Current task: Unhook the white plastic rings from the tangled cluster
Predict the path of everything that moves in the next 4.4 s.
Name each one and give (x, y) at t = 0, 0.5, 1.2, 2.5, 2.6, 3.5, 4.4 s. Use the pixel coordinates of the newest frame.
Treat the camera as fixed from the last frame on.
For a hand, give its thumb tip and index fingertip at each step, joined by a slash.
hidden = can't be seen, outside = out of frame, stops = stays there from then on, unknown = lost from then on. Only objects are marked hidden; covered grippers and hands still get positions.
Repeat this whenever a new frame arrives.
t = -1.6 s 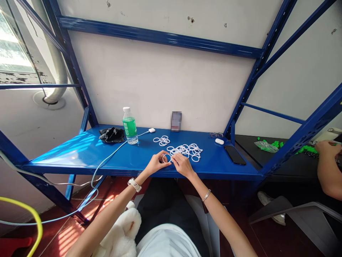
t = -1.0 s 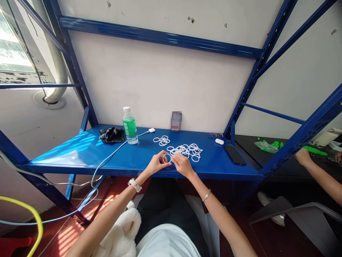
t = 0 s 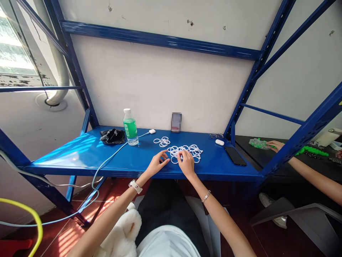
white plastic ring with clips: (163, 143) (164, 142) (156, 145) (153, 148) stops
left hand: (170, 159)/(170, 151) (166, 147)/(170, 142) (157, 146)/(158, 148) (167, 152)/(165, 163) (167, 152)/(165, 162) (174, 162)/(172, 153) (173, 162)/(172, 154)
right hand: (178, 153)/(178, 155) (179, 154)/(178, 154) (170, 163)/(166, 159) (173, 159)/(170, 155) (173, 158)/(170, 155) (175, 156)/(172, 156) (175, 157)/(172, 157)

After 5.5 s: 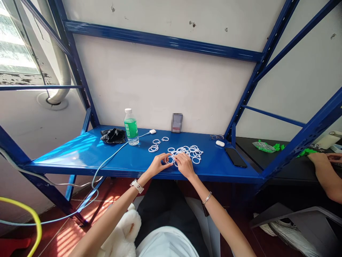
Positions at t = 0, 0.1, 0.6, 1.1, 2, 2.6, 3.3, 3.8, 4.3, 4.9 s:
left hand: (174, 163)/(173, 156) (174, 163)/(173, 155) (173, 163)/(173, 156) (173, 163)/(173, 155) (173, 164)/(173, 156) (173, 163)/(173, 155) (173, 162)/(173, 153) (173, 162)/(173, 154) (173, 163)/(173, 154) (165, 155)/(166, 151)

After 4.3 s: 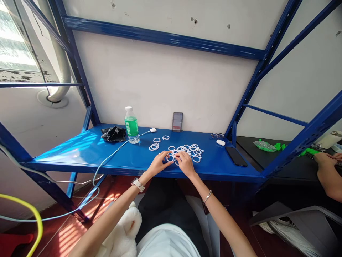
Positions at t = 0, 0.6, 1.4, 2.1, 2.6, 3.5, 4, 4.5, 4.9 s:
white plastic ring with clips: (154, 146) (154, 146) (156, 147) (159, 150) (160, 152) (147, 153) (143, 155) (140, 157) (140, 157)
left hand: (174, 161)/(173, 153) (166, 154)/(166, 150) (155, 152)/(159, 149) (156, 147)/(161, 146) (158, 146)/(162, 145) (144, 148)/(150, 150) (138, 150)/(145, 153) (136, 149)/(141, 153) (154, 149)/(159, 150)
right hand: (176, 156)/(174, 157) (180, 153)/(179, 154) (180, 152)/(179, 153) (176, 156)/(173, 155) (170, 164)/(165, 159) (169, 166)/(166, 159) (168, 167)/(166, 159) unknown

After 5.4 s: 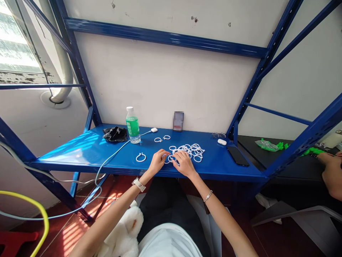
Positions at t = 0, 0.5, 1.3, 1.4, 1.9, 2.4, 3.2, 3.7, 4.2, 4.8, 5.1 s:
left hand: (168, 154)/(171, 155) (171, 156)/(172, 154) (172, 157)/(172, 159) (172, 156)/(172, 160) (174, 160)/(173, 150) stops

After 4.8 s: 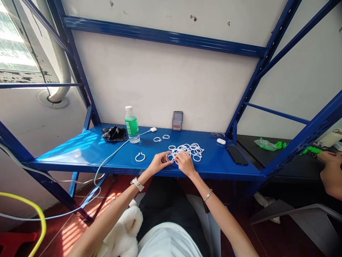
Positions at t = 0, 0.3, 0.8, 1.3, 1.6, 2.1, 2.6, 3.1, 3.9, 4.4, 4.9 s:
left hand: (174, 161)/(173, 152) (174, 161)/(173, 152) (173, 160)/(172, 152) (173, 160)/(172, 151) (173, 160)/(172, 151) (172, 160)/(172, 150) (174, 162)/(173, 153) (174, 163)/(173, 154) (173, 160)/(172, 150) (152, 155)/(149, 152) (151, 157)/(149, 160)
right hand: (175, 156)/(175, 160) (176, 157)/(175, 160) (175, 157)/(174, 159) (174, 157)/(173, 156) (174, 157)/(172, 155) (175, 156)/(172, 156) (176, 156)/(172, 158) (177, 157)/(172, 159) (175, 156)/(173, 156) (181, 151)/(181, 151) (179, 154)/(177, 153)

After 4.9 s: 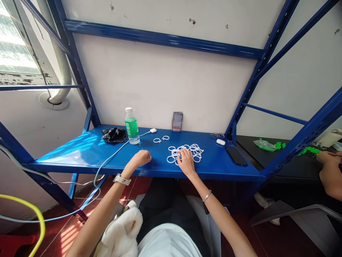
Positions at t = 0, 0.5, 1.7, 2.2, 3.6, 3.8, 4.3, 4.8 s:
left hand: (150, 158)/(149, 161) (166, 155)/(165, 158) (173, 162)/(172, 154) (174, 162)/(172, 154) stops
right hand: (179, 154)/(177, 154) (172, 160)/(169, 153) (174, 157)/(171, 156) (174, 157)/(172, 156) (175, 157)/(174, 160) (174, 157)/(173, 158) (175, 158)/(172, 158) (175, 158)/(173, 161)

